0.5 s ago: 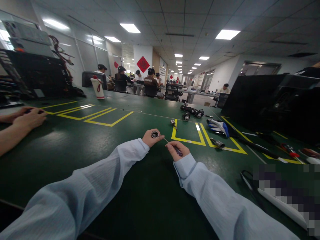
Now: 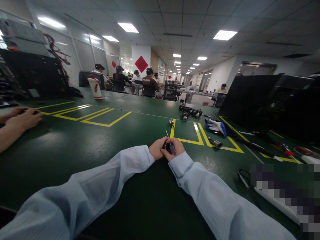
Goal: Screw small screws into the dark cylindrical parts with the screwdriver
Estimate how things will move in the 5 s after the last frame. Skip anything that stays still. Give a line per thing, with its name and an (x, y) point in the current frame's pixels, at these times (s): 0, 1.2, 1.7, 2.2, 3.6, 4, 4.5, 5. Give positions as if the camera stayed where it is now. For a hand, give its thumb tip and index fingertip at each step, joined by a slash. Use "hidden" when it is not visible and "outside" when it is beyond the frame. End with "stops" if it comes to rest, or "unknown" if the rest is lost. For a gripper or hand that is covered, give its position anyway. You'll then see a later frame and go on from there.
purple-handled screwdriver: (171, 146) hidden hidden hidden (207, 156) (202, 158) (198, 158) (194, 157)
dark cylindrical connector: (167, 147) hidden hidden (225, 143) stops
dark cylindrical connector: (217, 143) (217, 143) (213, 140) (207, 143) (174, 162) (173, 157) (170, 156) (170, 155)
left hand: (166, 152)/(170, 147) (170, 153)/(173, 144) (170, 153)/(172, 146) (170, 153)/(172, 147) (169, 165)/(173, 157) (170, 162)/(174, 151) (169, 163)/(173, 150) (169, 158)/(171, 147)
right hand: (164, 150)/(167, 144) (229, 143)/(233, 141) (210, 141)/(210, 139) (206, 142)/(205, 140) (198, 144)/(194, 158) (197, 146)/(194, 160) (193, 147)/(191, 162) (198, 146)/(194, 155)

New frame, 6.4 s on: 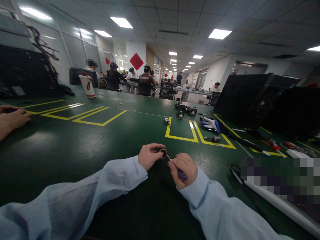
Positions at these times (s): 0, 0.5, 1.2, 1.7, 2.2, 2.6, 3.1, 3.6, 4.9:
purple-handled screwdriver: (178, 171) (194, 160) (189, 157) (183, 159) (179, 164) (179, 165) (183, 145) (187, 137) (192, 136)
dark cylindrical connector: (162, 153) (160, 152) (161, 151) (162, 151) (161, 153) (161, 153) (164, 154) (178, 139) hidden
dark cylindrical connector: (167, 121) (167, 121) (167, 121) (167, 121) (167, 121) (167, 121) (167, 121) (167, 121) (157, 142)
left hand: (166, 153)/(166, 148) (163, 151)/(163, 146) (161, 151)/(163, 145) (161, 152)/(163, 145) (164, 151)/(163, 146) (164, 151)/(163, 147) (165, 155)/(168, 148) (181, 144)/(183, 134) (155, 147)/(162, 136)
right hand: (172, 165)/(168, 168) (186, 150)/(182, 165) (176, 149)/(178, 165) (177, 154)/(173, 159) (172, 160)/(167, 164) (171, 161)/(167, 166) (177, 142)/(175, 143) (178, 135)/(181, 136) (188, 136)/(185, 134)

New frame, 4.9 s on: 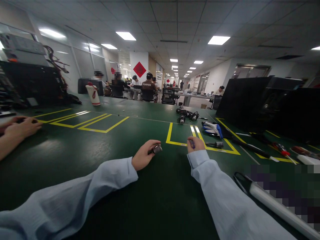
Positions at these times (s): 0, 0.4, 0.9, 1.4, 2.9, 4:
purple-handled screwdriver: (193, 143) (177, 165) (173, 169) (173, 160) (169, 158) (168, 160)
dark cylindrical connector: (157, 149) (151, 158) (152, 155) (156, 152) (154, 152) (152, 150)
left hand: (155, 154)/(161, 143) (151, 163)/(154, 154) (160, 159)/(156, 156) (161, 156)/(159, 154) (161, 156)/(158, 154) (160, 152)/(156, 152)
right hand: (188, 142)/(185, 141) (171, 161)/(166, 164) (165, 163)/(163, 166) (166, 156)/(164, 160) (168, 155)/(166, 157) (166, 157)/(164, 159)

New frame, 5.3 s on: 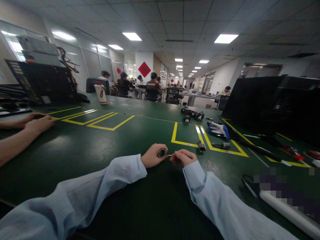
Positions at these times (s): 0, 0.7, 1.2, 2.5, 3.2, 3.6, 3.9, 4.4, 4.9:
purple-handled screwdriver: (175, 156) (173, 155) (176, 154) (225, 137) (211, 127) (168, 154) (171, 155) (179, 155) (187, 166)
dark cylindrical connector: (225, 146) (225, 146) (225, 146) (222, 143) (207, 132) (164, 155) (161, 159) stops
dark cylindrical connector: (162, 153) (159, 148) (161, 150) (191, 140) (187, 141) stops
left hand: (168, 157)/(165, 155) (168, 151)/(163, 150) (170, 156)/(165, 150) (194, 138)/(196, 136) (179, 140)/(179, 134) (160, 163)/(164, 155) (161, 166)/(161, 159) (159, 164)/(163, 156) (157, 161)/(165, 154)
right hand: (173, 152)/(173, 157) (174, 153)/(171, 154) (178, 151)/(177, 155) (221, 144)/(217, 139) (205, 135)/(204, 130) (162, 158)/(163, 154) (162, 156)/(165, 154) (172, 150)/(170, 150) (183, 156)/(179, 166)

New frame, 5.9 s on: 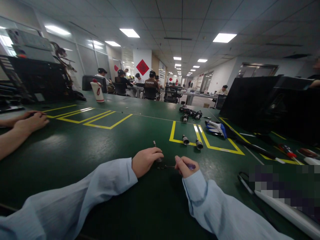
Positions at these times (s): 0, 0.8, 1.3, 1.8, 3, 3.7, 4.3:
purple-handled screwdriver: (183, 167) (196, 169) (186, 173) (186, 170) (182, 180) (174, 167) (188, 160)
dark cylindrical connector: (158, 156) (165, 157) (164, 158) (164, 158) (161, 163) (156, 155) (158, 154)
left hand: (155, 157)/(163, 158) (164, 160)/(166, 150) (166, 161)/(166, 152) (165, 161)/(165, 150) (166, 162)/(165, 157) (161, 155)/(159, 150) (160, 155)/(160, 149)
right hand: (176, 156)/(177, 170) (186, 156)/(186, 174) (177, 161)/(179, 179) (174, 164)/(178, 178) (174, 171)/(173, 183) (168, 157)/(169, 170) (182, 150)/(181, 162)

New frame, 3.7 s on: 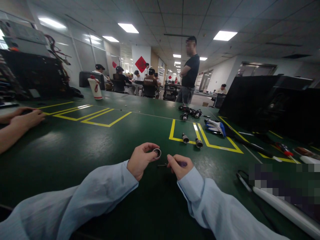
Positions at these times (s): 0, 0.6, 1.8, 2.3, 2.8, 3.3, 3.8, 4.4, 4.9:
purple-handled screwdriver: (175, 165) (189, 159) (181, 177) (188, 160) (187, 161) (187, 163) (193, 160) (183, 174) (179, 176)
dark cylindrical connector: (157, 153) (159, 153) (161, 159) (159, 158) (161, 160) (163, 158) (163, 156) (163, 159) (161, 159)
left hand: (161, 153)/(159, 148) (161, 154)/(161, 147) (165, 156)/(167, 152) (163, 155)/(164, 151) (165, 158)/(165, 153) (165, 159)/(166, 152) (164, 159)/(165, 150) (164, 159)/(167, 154) (161, 159)/(166, 154)
right hand: (169, 155)/(169, 168) (183, 148)/(182, 160) (172, 170)/(171, 177) (181, 149)/(182, 163) (177, 151)/(178, 164) (178, 154)/(179, 168) (187, 149)/(186, 162) (173, 167)/(174, 177) (169, 169)/(171, 178)

